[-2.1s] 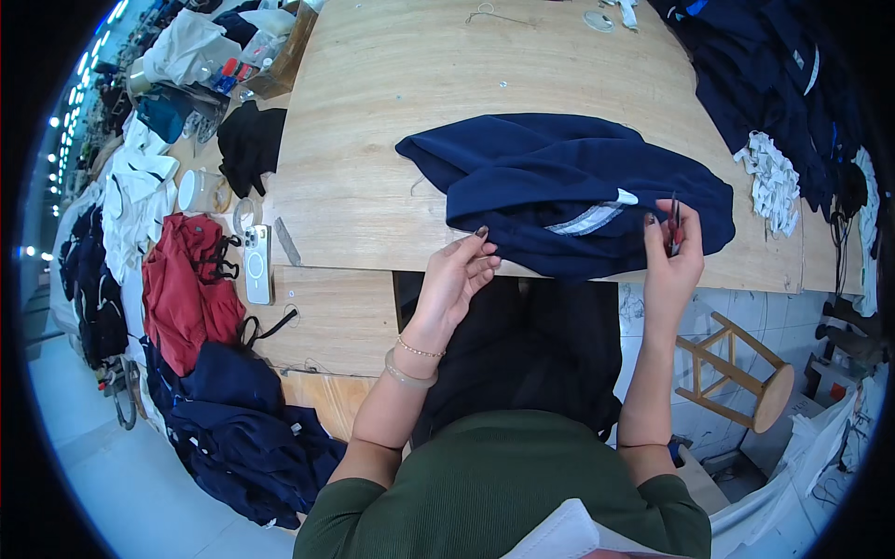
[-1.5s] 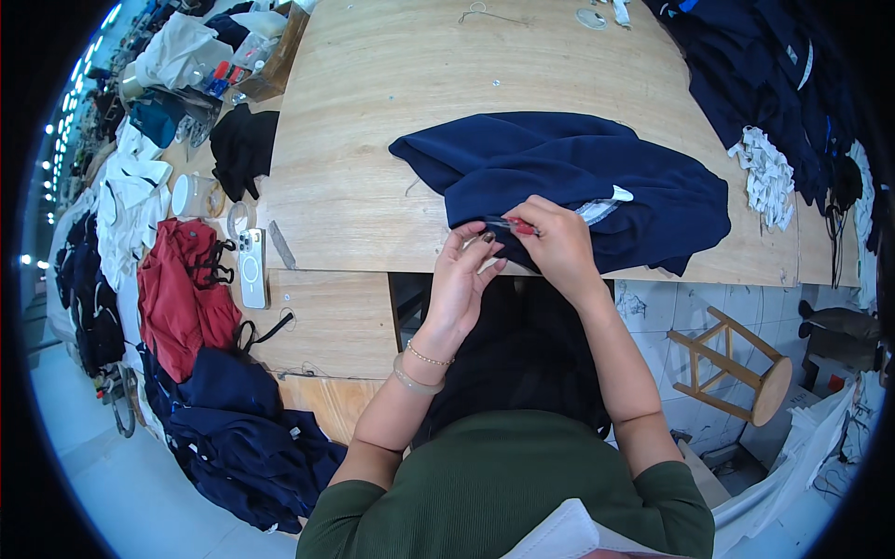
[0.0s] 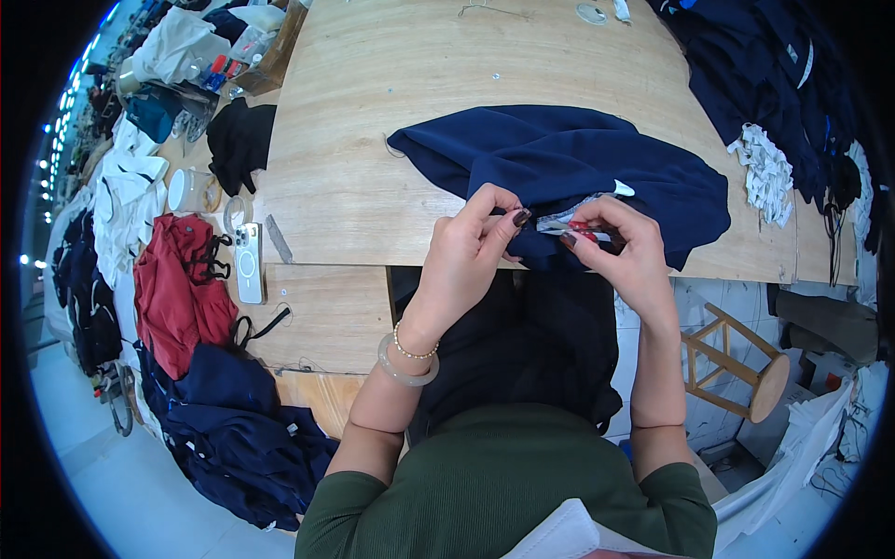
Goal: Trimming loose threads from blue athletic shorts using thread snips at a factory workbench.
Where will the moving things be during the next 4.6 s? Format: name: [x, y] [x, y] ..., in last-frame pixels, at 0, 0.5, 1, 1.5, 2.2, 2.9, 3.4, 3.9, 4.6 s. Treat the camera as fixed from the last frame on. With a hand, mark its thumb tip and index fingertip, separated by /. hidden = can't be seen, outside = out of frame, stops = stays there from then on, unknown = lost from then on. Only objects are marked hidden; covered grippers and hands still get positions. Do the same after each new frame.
left hand: [517, 214]/[514, 215] [524, 223]/[521, 224] [525, 222]/[522, 220] [452, 196]/[459, 180] [504, 206]/[511, 213] [511, 200]/[510, 206] [511, 201]/[508, 207] [501, 198]/[501, 204] [502, 200]/[500, 204]
right hand: [569, 240]/[575, 227] [557, 251]/[571, 234] [564, 251]/[574, 237] [543, 242]/[542, 222] [542, 229]/[539, 205] [571, 227]/[585, 205] [564, 229]/[579, 209] stops

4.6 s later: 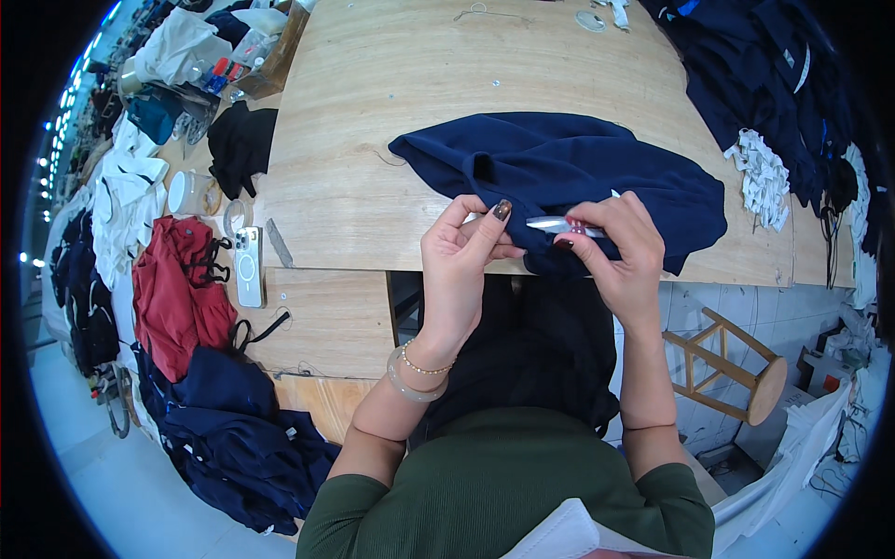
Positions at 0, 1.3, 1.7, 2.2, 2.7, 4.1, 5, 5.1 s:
navy blue athletic shorts: [561, 187] [564, 189] [563, 188] [562, 189] [563, 189] [505, 167] stops
red-handled thread snips: [571, 226] [597, 196] [599, 196] [594, 227] [629, 210] [585, 227] [615, 213] [621, 215]
left hand: [502, 206]/[500, 210] [524, 211]/[528, 226] [527, 203]/[537, 215] [535, 203]/[538, 228] [519, 205]/[526, 214] [502, 180]/[525, 189] [504, 199]/[525, 203] [507, 199]/[529, 206]
right hand: [561, 235]/[577, 219] [574, 210]/[561, 202] [581, 194]/[575, 182] [573, 247]/[597, 214] [609, 214]/[604, 206] [579, 237]/[564, 231] [610, 224]/[586, 216] [619, 219]/[602, 201]

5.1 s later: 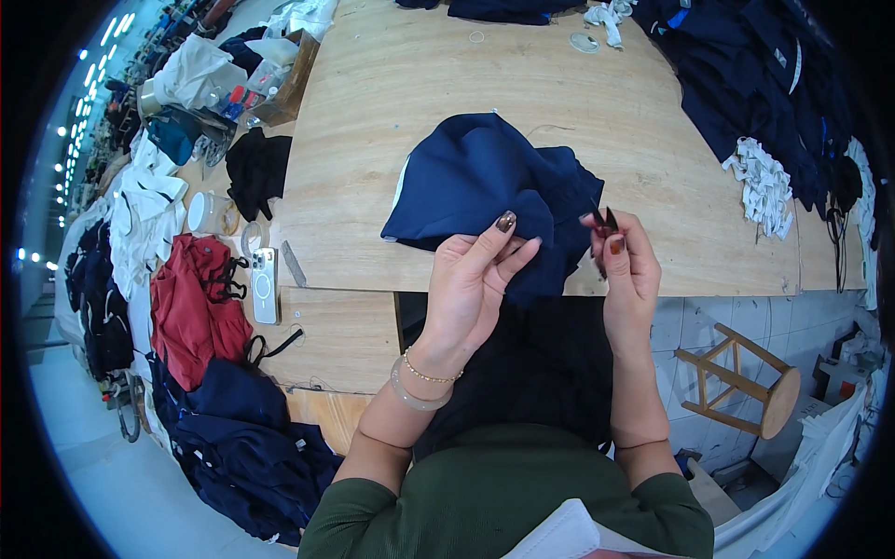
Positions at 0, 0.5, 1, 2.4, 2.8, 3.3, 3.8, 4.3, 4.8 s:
red-handled thread snips: [607, 232] [585, 232] [575, 252] [568, 249] [577, 254] [564, 252] stops
right hand: [603, 236]/[588, 220] [569, 243]/[586, 216] [582, 260]/[576, 253] [574, 259]/[569, 252] [580, 253]/[574, 243] [567, 261]/[562, 257] stops

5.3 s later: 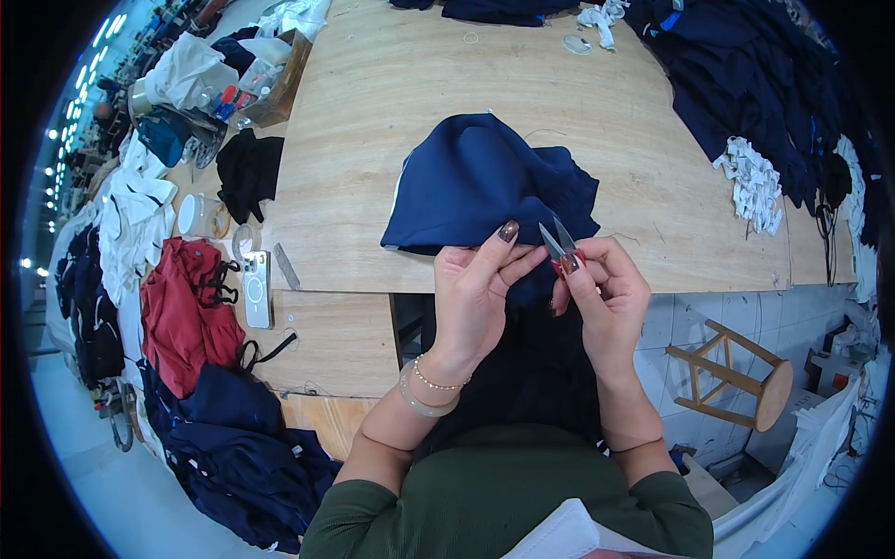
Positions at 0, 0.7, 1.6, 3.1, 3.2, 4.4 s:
red-handled thread snips: [564, 253] [564, 250] [562, 247] [594, 235] [600, 235] [563, 258]
right hand: [568, 260]/[563, 259] [568, 258]/[562, 248] [563, 255]/[558, 246] [575, 239]/[584, 217] [587, 237]/[589, 216] [567, 267]/[559, 262]

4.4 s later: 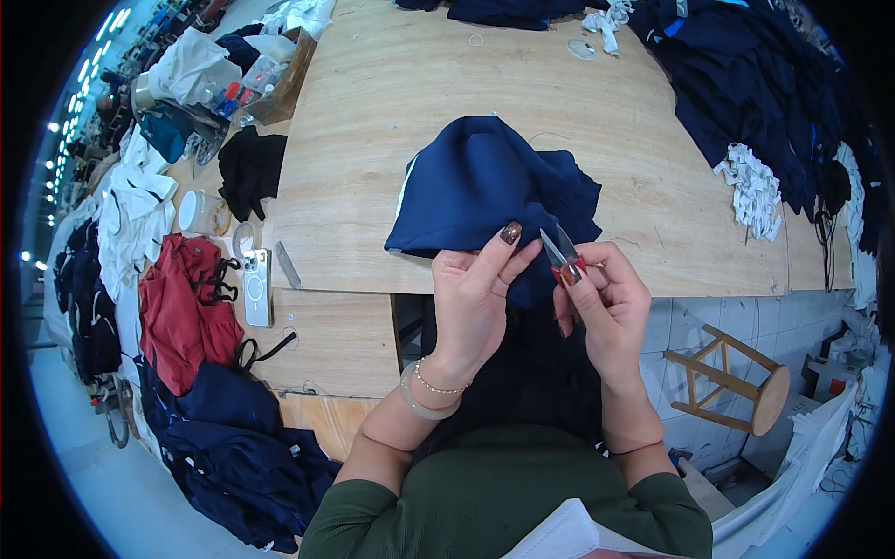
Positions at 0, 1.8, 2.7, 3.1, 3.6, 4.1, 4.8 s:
red-handled thread snips: [566, 261] [564, 261] [583, 242] [583, 243] [611, 237] [582, 248] [578, 246]
right hand: [570, 270]/[562, 265] [569, 269]/[560, 265] [572, 253]/[587, 227] [571, 253]/[586, 230] [606, 242]/[602, 214] [570, 262]/[586, 234] [562, 260]/[581, 231]

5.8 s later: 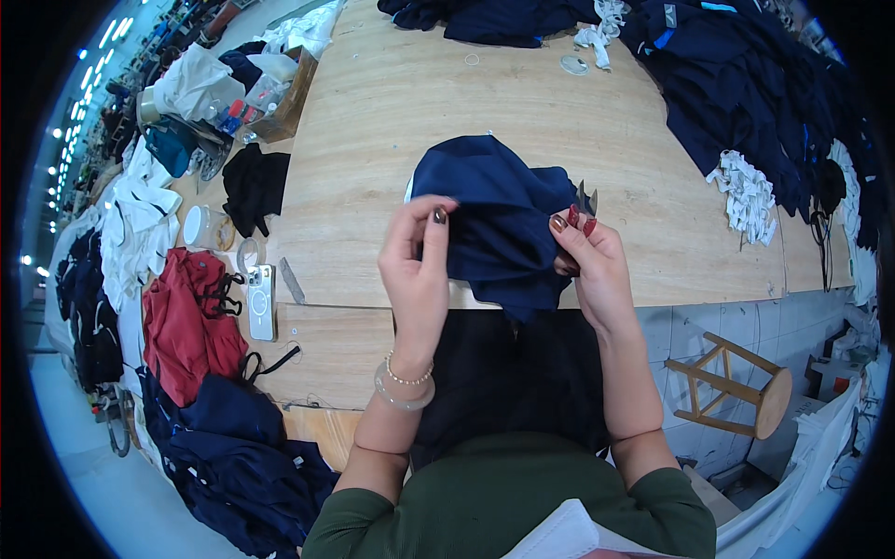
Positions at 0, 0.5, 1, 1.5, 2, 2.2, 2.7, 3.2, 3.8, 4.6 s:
navy blue athletic shorts: [498, 222] [499, 215] [500, 213] [497, 213] [491, 216] [536, 221] [537, 213] [568, 224] [529, 239] [509, 197]
red-handled thread snips: [583, 215] [577, 207] [605, 233] [574, 243] [608, 248] [705, 225] [665, 238] [760, 219] [720, 251] [727, 163]
left hand: [453, 215]/[462, 200] [515, 232]/[527, 238] [507, 222]/[525, 231] [509, 230]/[525, 241] [505, 267]/[525, 239] [431, 239]/[431, 217] [590, 266]/[599, 229] [442, 213]/[439, 201] [417, 292]/[417, 281] [408, 130]/[405, 133]
right hand: [556, 224]/[546, 231] [547, 216]/[535, 223] [563, 221]/[564, 212] [561, 254]/[578, 231] [576, 251]/[590, 232] [667, 219]/[676, 219] [632, 229]/[633, 220] [744, 189]/[740, 205] [704, 244]/[701, 246] [708, 158]/[707, 162]

